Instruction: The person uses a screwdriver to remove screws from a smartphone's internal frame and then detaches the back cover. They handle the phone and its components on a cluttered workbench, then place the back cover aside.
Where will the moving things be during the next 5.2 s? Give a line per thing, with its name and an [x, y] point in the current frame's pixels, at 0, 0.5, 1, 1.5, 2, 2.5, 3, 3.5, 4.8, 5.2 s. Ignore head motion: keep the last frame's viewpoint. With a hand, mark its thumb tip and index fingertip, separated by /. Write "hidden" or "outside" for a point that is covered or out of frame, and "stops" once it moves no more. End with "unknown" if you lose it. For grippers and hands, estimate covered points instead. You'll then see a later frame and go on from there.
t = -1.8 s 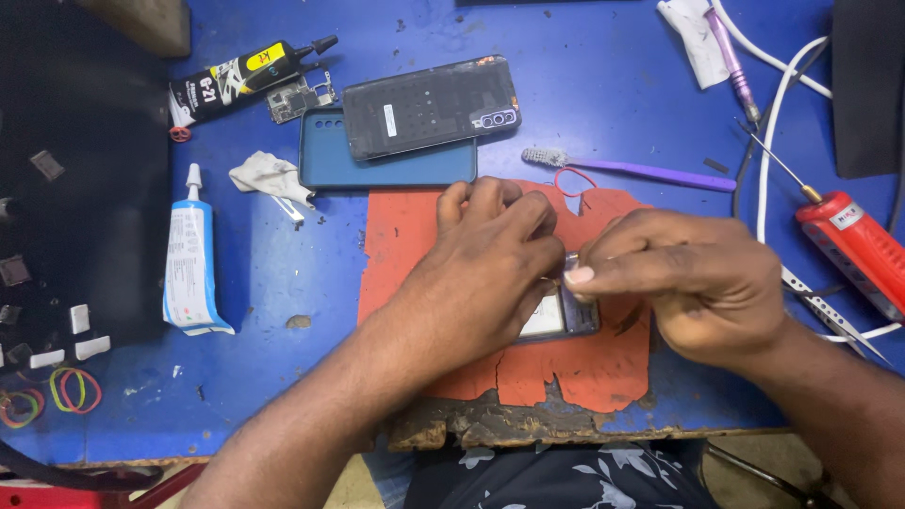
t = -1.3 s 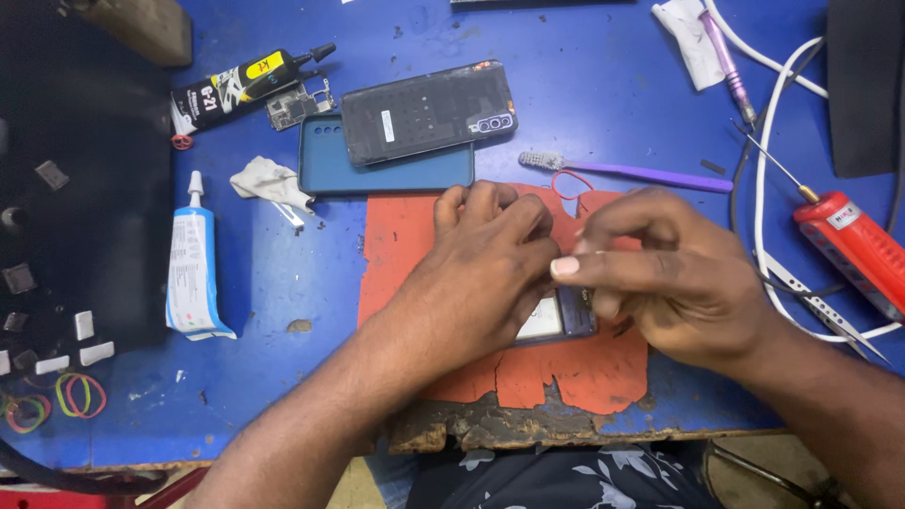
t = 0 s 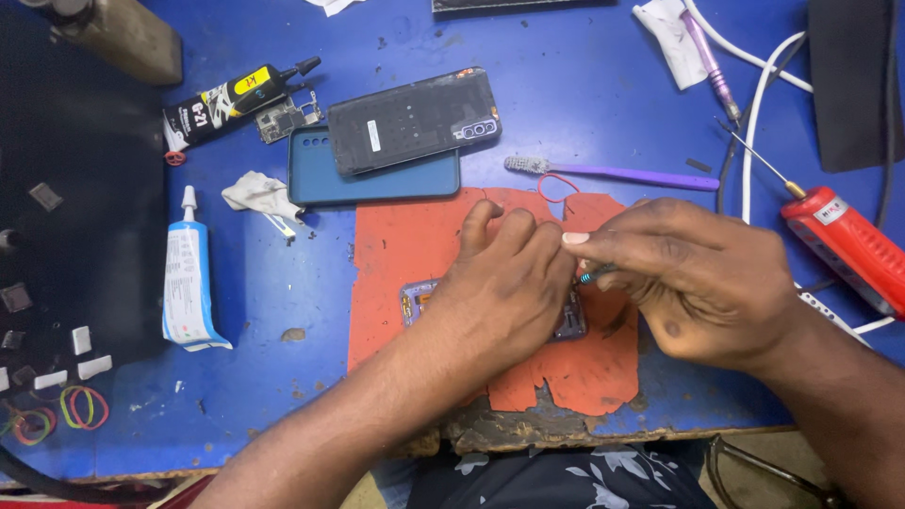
teal precision screwdriver: [597, 274] hidden hidden hidden hidden [595, 280] [635, 273] [653, 268] hidden hidden
left hand: [555, 275]/[554, 259] [473, 215]/[462, 203] [468, 219]/[467, 200] [548, 288]/[547, 270] [549, 306]/[564, 266] [560, 303]/[561, 268] [574, 283]/[569, 272] [593, 288]/[572, 275] [533, 277]/[526, 255] [547, 300]/[550, 285]
right hand: [603, 264]/[580, 234] [609, 307]/[571, 294] [634, 285]/[576, 286] [635, 279]/[568, 276] [629, 278]/[562, 275] [645, 271]/[591, 252] [635, 257]/[645, 229] [654, 252]/[668, 222] [593, 339]/[562, 324] [622, 291]/[571, 296]

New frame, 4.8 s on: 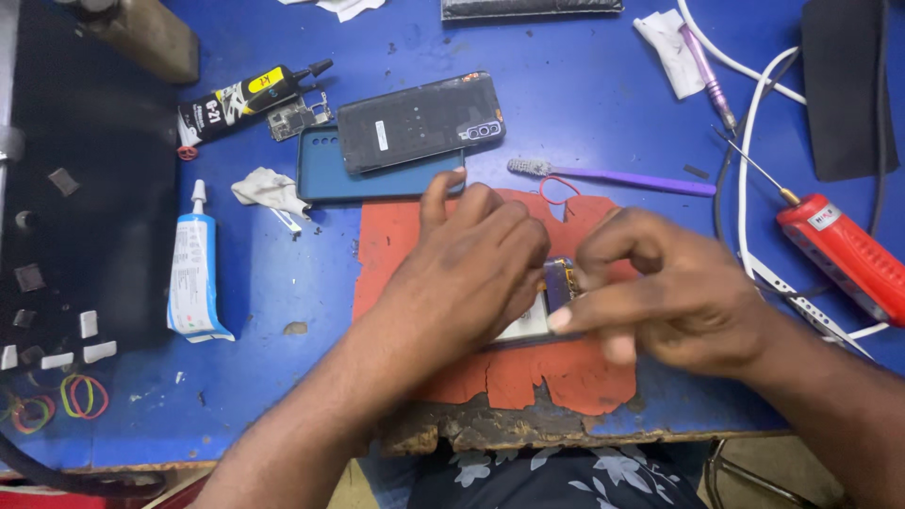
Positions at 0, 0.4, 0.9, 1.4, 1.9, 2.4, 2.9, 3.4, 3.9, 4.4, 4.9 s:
teal precision screwdriver: hidden hidden hidden hidden [625, 285] [656, 285] [602, 317] [594, 327] [603, 326] [612, 324] [622, 323]
left hand: [536, 275]/[531, 253] [549, 299]/[553, 283] [550, 301]/[556, 281] [547, 302]/[553, 282] [575, 314]/[571, 288] [587, 296]/[579, 286] [458, 215]/[449, 208] [487, 226]/[489, 212] [552, 327]/[560, 307] [560, 324]/[571, 306] [554, 342]/[582, 315]
right hand: [594, 334]/[564, 317] [622, 289]/[574, 290] [624, 287]/[575, 291] [619, 292]/[569, 287] [672, 264]/[643, 243] [680, 269]/[689, 251] [629, 305]/[609, 287] [599, 353]/[572, 355] [631, 328]/[571, 346] [637, 338]/[578, 360] [676, 316]/[638, 307]

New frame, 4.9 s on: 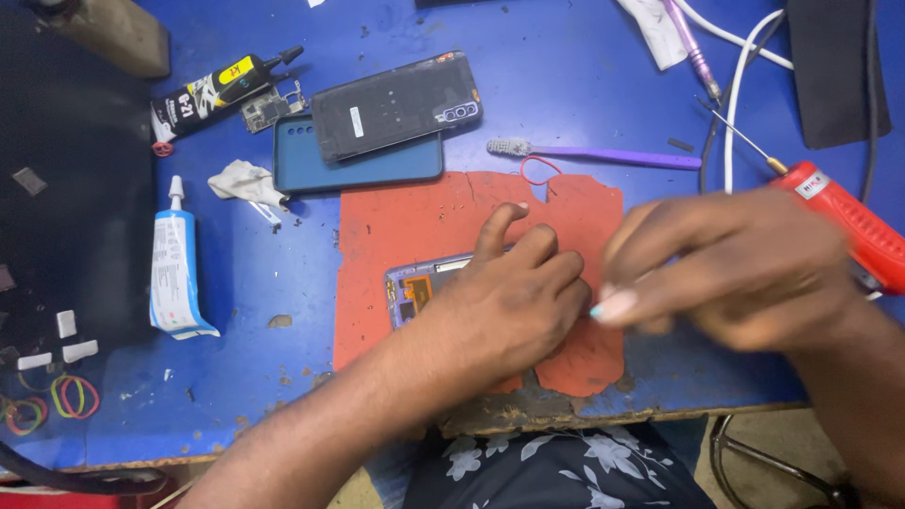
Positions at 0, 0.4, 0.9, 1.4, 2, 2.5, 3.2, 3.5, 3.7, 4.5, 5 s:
teal precision screwdriver: [600, 310] [680, 255] hidden hidden hidden hidden hidden [548, 319] [555, 318] [620, 280] [666, 258]
left hand: [538, 331]/[566, 302] [580, 310]/[564, 296] [417, 215]/[419, 195] [418, 219]/[429, 199] [502, 298]/[513, 287] [508, 318]/[516, 296] [516, 322]/[518, 303] [518, 326]/[526, 307] [526, 325]/[528, 311] [538, 330]/[545, 315] [544, 317]/[539, 296]
right hand: [657, 301]/[612, 293] [715, 262]/[733, 217] [611, 283]/[571, 277] [599, 304]/[557, 322] [558, 358]/[523, 367] [575, 329]/[521, 352] [602, 335]/[536, 346] [577, 326]/[523, 345] [565, 344]/[517, 346] [667, 259]/[664, 245] [690, 246]/[696, 211]

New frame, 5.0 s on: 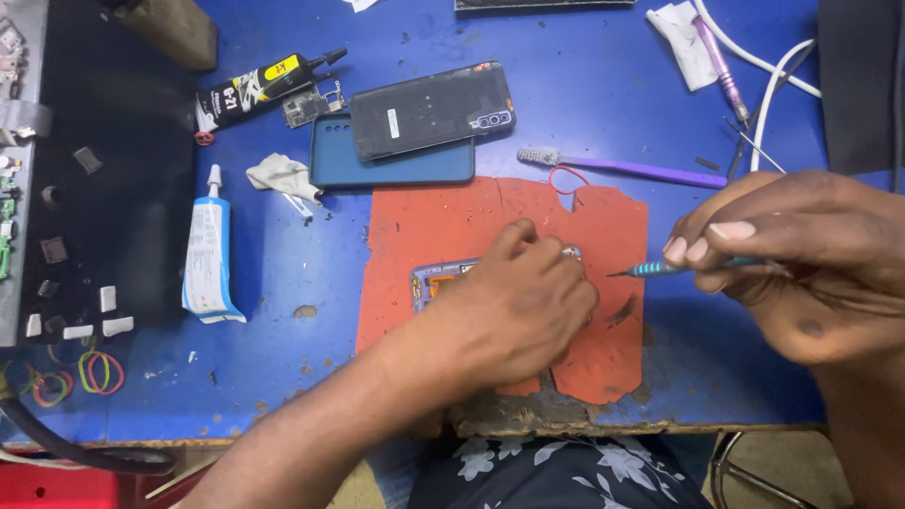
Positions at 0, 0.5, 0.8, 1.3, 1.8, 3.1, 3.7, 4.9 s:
teal precision screwdriver: [693, 266] [693, 251] [697, 247] [681, 248] [579, 251] hidden hidden hidden
opened smartphone with orange flex cables: [499, 294] [508, 293] [508, 293] [501, 303] [562, 301] stops
left hand: [566, 318]/[561, 298] [460, 221]/[470, 203] [434, 172]/[442, 156] [440, 358]/[424, 269] [477, 325]/[472, 230] [457, 225]/[462, 209] [506, 278]/[509, 261] [520, 291]/[528, 249]
right hand: [715, 256]/[726, 221] [699, 251]/[721, 218] [701, 244]/[730, 210] [689, 239]/[713, 202] [598, 238]/[580, 220] [582, 290]/[504, 275] [550, 255]/[520, 242] [555, 253]/[508, 242]

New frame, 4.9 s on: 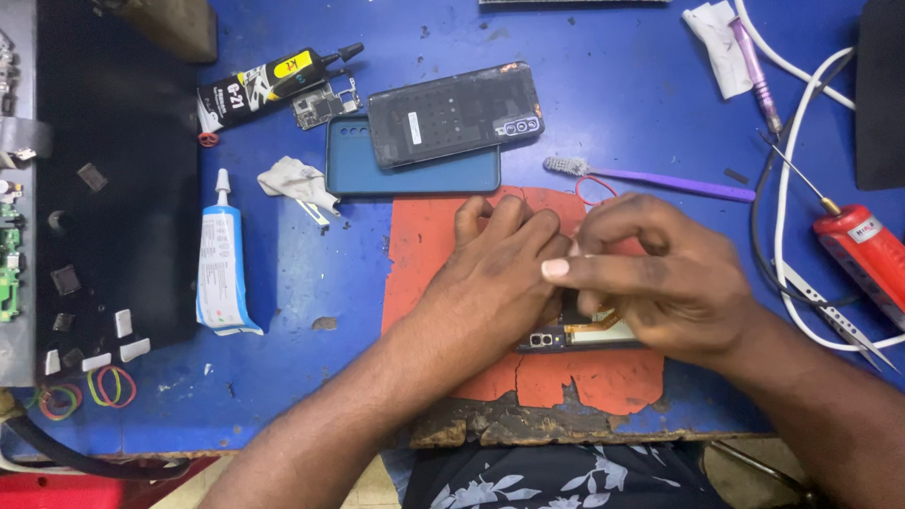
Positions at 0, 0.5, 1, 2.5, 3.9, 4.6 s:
teal precision screwdriver: hidden [583, 314] hidden [568, 329] [593, 271] [521, 279]
left hand: [549, 302]/[561, 260] [551, 271]/[544, 257] [479, 228]/[471, 218] [552, 340]/[555, 312] [481, 240]/[478, 228] [493, 292]/[481, 262]
right hand: [593, 267]/[551, 260] [612, 297]/[600, 282] [599, 302]/[582, 297] [580, 347]/[555, 356] [633, 248]/[628, 236] [570, 265]/[527, 255]

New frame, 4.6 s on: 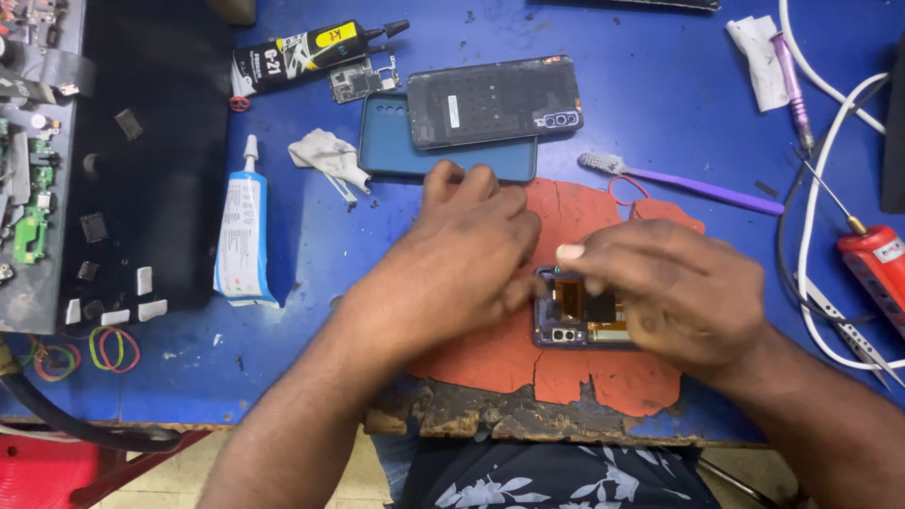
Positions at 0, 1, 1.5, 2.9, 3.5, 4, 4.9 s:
left hand: [523, 281]/[514, 249] [508, 272]/[521, 260] [514, 272]/[527, 261] [545, 272]/[544, 258] [506, 241]/[528, 227] [521, 277]/[532, 262] [530, 285]/[528, 265]
right hand: [609, 258]/[573, 242] [592, 288]/[536, 279] [573, 269]/[531, 261] [625, 258]/[607, 231] [611, 276]/[574, 252] [597, 312]/[547, 301] [581, 325]/[526, 324]

